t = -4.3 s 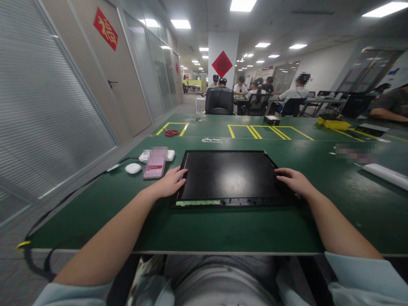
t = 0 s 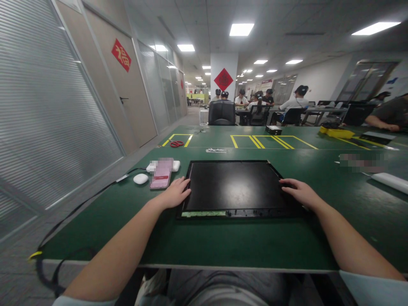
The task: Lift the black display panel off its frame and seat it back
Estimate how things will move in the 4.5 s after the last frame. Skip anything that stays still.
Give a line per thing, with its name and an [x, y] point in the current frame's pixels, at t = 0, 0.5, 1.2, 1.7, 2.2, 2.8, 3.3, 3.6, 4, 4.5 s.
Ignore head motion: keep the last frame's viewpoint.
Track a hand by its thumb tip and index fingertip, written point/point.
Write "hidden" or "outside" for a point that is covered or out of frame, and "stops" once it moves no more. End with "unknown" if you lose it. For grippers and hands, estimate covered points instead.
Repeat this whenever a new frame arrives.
black display panel: [235, 183] [235, 183] [235, 183] [235, 183] [236, 181] [235, 179] [232, 179] [232, 177] [235, 173] [246, 171]
left hand: [190, 190]/[189, 181] [190, 190]/[189, 180] [190, 190]/[189, 180] [190, 190]/[189, 180] [188, 185]/[192, 172] [193, 178]/[188, 169] [187, 177]/[196, 168] [191, 179]/[197, 165] [189, 180]/[194, 160] [187, 169]/[195, 165]
right hand: [282, 188]/[278, 183] [282, 187]/[278, 183] [282, 187]/[279, 183] [283, 187]/[279, 183] [282, 187]/[279, 183] [281, 187]/[278, 183] [281, 188]/[278, 184] [282, 185]/[279, 180] [285, 179]/[284, 178] [302, 181]/[299, 174]

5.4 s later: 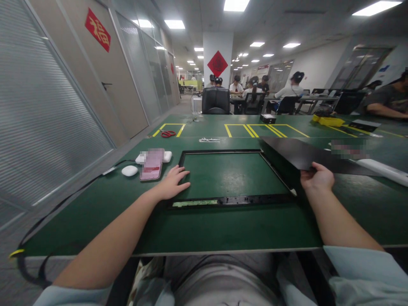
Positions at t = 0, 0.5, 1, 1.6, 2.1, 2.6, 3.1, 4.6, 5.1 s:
black display panel: [309, 156] [308, 158] [274, 160] [240, 163] [235, 162] [235, 164] [232, 153] [231, 163] [230, 164]
left hand: [190, 184]/[189, 174] [190, 184]/[190, 174] [190, 184]/[190, 174] [185, 168]/[180, 159] [170, 159]/[175, 160] [175, 162]/[182, 161] [180, 166]/[181, 155] [186, 172]/[184, 162] [187, 173]/[184, 162]
right hand: [309, 164]/[317, 162] [301, 167]/[307, 163] unknown

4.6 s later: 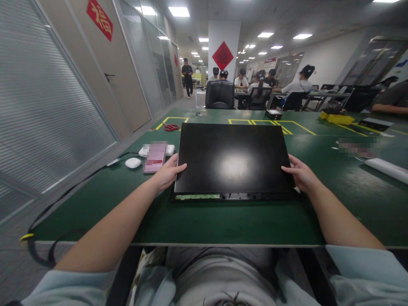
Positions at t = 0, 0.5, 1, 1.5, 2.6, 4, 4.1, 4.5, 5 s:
black display panel: [234, 158] [233, 159] [234, 160] [233, 160] [233, 161] [225, 161] [225, 161] [227, 164] [228, 164]
right hand: [280, 168]/[280, 155] [279, 168]/[279, 155] [279, 168]/[280, 155] [280, 168]/[279, 156] [279, 168]/[279, 156] [289, 162]/[285, 153] [288, 162]/[284, 154] [289, 162]/[284, 155] [287, 165]/[282, 158]

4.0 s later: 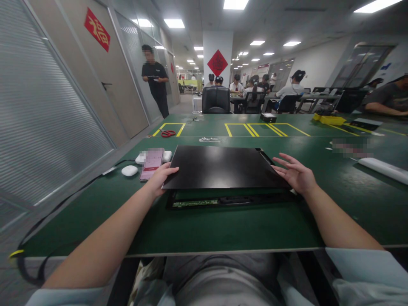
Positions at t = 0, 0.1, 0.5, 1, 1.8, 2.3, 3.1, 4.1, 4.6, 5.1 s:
left hand: [181, 170]/[180, 165] [181, 170]/[180, 165] [185, 173]/[183, 167] [186, 174]/[185, 168] [190, 174]/[188, 170] [181, 173]/[185, 163] [183, 174]/[184, 163] stops
right hand: [284, 164]/[280, 156] [283, 165]/[279, 157] [285, 164]/[279, 157] [282, 167]/[277, 160] [282, 166]/[277, 161] [287, 164]/[280, 158] [280, 171]/[277, 170] [276, 176]/[273, 173] stops

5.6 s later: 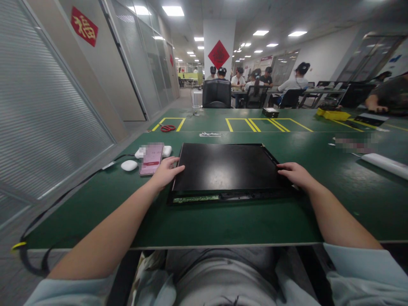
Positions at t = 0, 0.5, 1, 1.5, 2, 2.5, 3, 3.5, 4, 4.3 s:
left hand: [186, 168]/[184, 161] [185, 172]/[183, 165] [184, 172]/[182, 166] [185, 173]/[183, 164] [190, 186]/[191, 174] [189, 195]/[196, 187] [188, 194]/[199, 187] [189, 194]/[200, 186] [183, 172]/[184, 161] [181, 171]/[180, 160]

